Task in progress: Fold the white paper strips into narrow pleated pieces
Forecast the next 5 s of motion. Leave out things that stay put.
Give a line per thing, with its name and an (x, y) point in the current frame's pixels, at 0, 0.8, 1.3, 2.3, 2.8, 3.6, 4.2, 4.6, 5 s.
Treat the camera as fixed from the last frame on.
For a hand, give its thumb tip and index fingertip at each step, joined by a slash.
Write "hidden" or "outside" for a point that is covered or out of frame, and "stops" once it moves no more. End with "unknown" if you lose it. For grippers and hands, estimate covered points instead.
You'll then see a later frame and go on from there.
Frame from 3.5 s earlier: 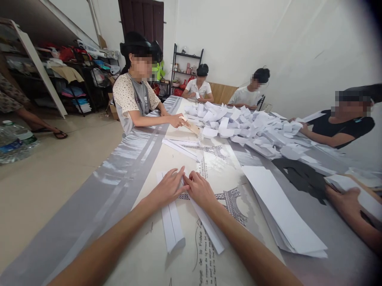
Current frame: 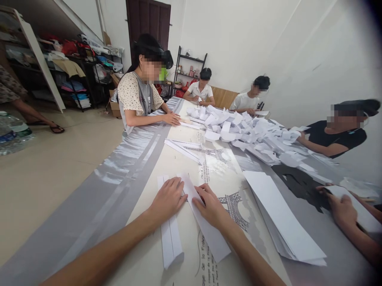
left hand: (187, 195)/(186, 185) (185, 194)/(183, 191) (184, 192)/(183, 189) (180, 194)/(185, 184) (180, 193)/(183, 189) (180, 191)/(184, 180) (186, 189)/(185, 178) (189, 194)/(186, 179) (194, 196)/(185, 177)
right hand: (196, 198)/(190, 193) (189, 204)/(184, 185) (182, 206)/(182, 184) (190, 203)/(180, 185) (190, 204)/(183, 186) (192, 212)/(184, 193) (198, 220)/(188, 200) (198, 231)/(193, 208) (206, 254)/(196, 227)

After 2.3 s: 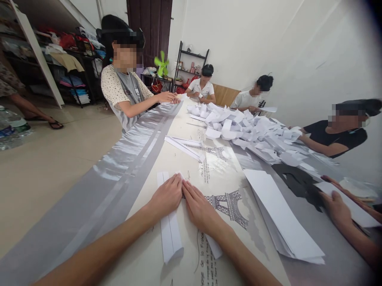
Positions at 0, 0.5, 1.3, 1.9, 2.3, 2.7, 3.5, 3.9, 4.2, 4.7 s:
left hand: (180, 191)/(184, 181) (180, 190)/(182, 187) (179, 188)/(183, 178) (185, 187)/(185, 175) (189, 191)/(185, 176) (193, 194)/(185, 175) (197, 200)/(187, 174) (198, 200)/(187, 174) (198, 199)/(187, 174) (194, 192)/(186, 174)
right hand: (190, 201)/(180, 182) (189, 201)/(183, 183) (192, 209)/(183, 191) (198, 218)/(188, 197) (198, 229)/(193, 205) (205, 251)/(196, 225) (224, 275)/(216, 246) (214, 270)/(207, 238) (217, 281)/(212, 249) (214, 277)/(208, 255)

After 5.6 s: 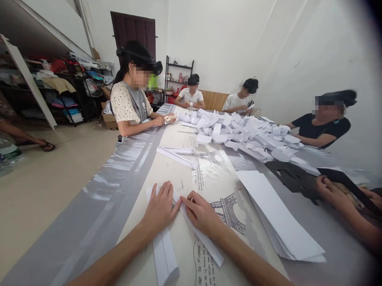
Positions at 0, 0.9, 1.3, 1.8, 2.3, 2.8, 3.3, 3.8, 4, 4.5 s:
white paper strip: (194, 224) (195, 226) (195, 227) (196, 227) (198, 210) (199, 211) (192, 216) (189, 211) (192, 208) (189, 201)
left hand: (179, 199)/(176, 187) (174, 205)/(178, 196) (178, 206)/(178, 199) (173, 205)/(178, 197) (177, 200)/(180, 204) (182, 203)/(184, 205) (182, 209)/(181, 213) (176, 202)/(175, 210) (170, 196)/(169, 203) (158, 183)/(158, 187)
right hand: (188, 206)/(180, 200) (189, 207)/(179, 201) (189, 207)/(179, 199) (186, 210)/(181, 207) (192, 209)/(187, 206) (196, 209)/(191, 210) (191, 210)/(190, 216) (194, 208)/(194, 215) (204, 206)/(205, 213) (208, 203)/(212, 209)

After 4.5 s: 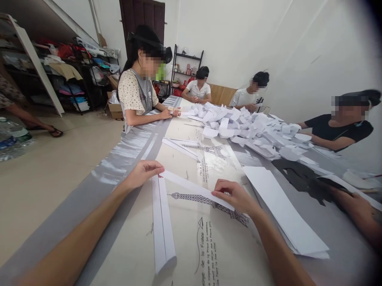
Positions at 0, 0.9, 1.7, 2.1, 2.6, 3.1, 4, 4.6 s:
white paper strip: (195, 189) (189, 183) (191, 176) (188, 190) (183, 188) (178, 188) (175, 189) (172, 189)
left hand: (165, 169)/(163, 174) (161, 161)/(159, 168) (163, 160)/(163, 149) (178, 170)/(176, 171) (174, 169)/(174, 170) (164, 160)/(166, 160) (165, 161)/(167, 163) (157, 157)/(156, 158)
right hand: (213, 192)/(217, 198) (210, 191)/(205, 190) (202, 193)/(204, 193) (192, 204)/(193, 206) (190, 200)/(193, 201) (189, 205)/(192, 206) (190, 213)/(186, 182) (188, 212)/(184, 210)

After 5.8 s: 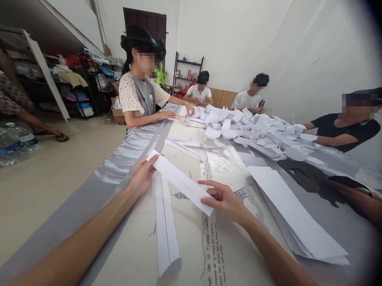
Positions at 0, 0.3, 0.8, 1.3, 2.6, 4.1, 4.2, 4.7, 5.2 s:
white paper strip: (182, 183) (183, 188) (187, 188) (174, 176) (167, 169) (182, 194) (184, 195) (183, 191) (178, 183)
left hand: (159, 156)/(158, 154) (175, 164)/(178, 169) (186, 175)/(185, 184) (178, 169)/(175, 180) (175, 166)/(174, 170) (158, 153)/(159, 155) (159, 154)/(161, 157) (176, 166)/(178, 169) (182, 172)/(182, 174)
right hand: (202, 199)/(198, 183) (194, 206)/(191, 205) (191, 197)/(198, 208) (184, 179)/(192, 195) (188, 184)/(194, 200) (186, 195)/(196, 202) (186, 194)/(197, 201) (186, 189)/(194, 200) (186, 188)/(186, 195)

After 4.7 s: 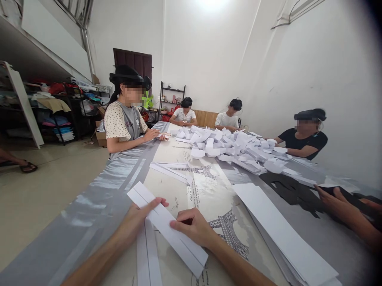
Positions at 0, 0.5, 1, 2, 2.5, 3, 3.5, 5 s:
white paper strip: (168, 226) (162, 217) (156, 210) (169, 221) (172, 215) (182, 217) (178, 222) (177, 242)
left hand: (160, 197)/(162, 199) (165, 203)/(167, 205) (159, 197)/(161, 198) (160, 196)/(163, 199) (166, 202)/(160, 219) (177, 218)/(172, 233) (177, 223)/(162, 233) (165, 216)/(171, 204)
right hand: (170, 224)/(180, 235) (171, 222)/(172, 230) (172, 220)/(174, 231) (174, 218)/(175, 228) (176, 211)/(177, 225) (181, 203)/(184, 217) (178, 209)/(180, 190) (174, 223)/(168, 227)

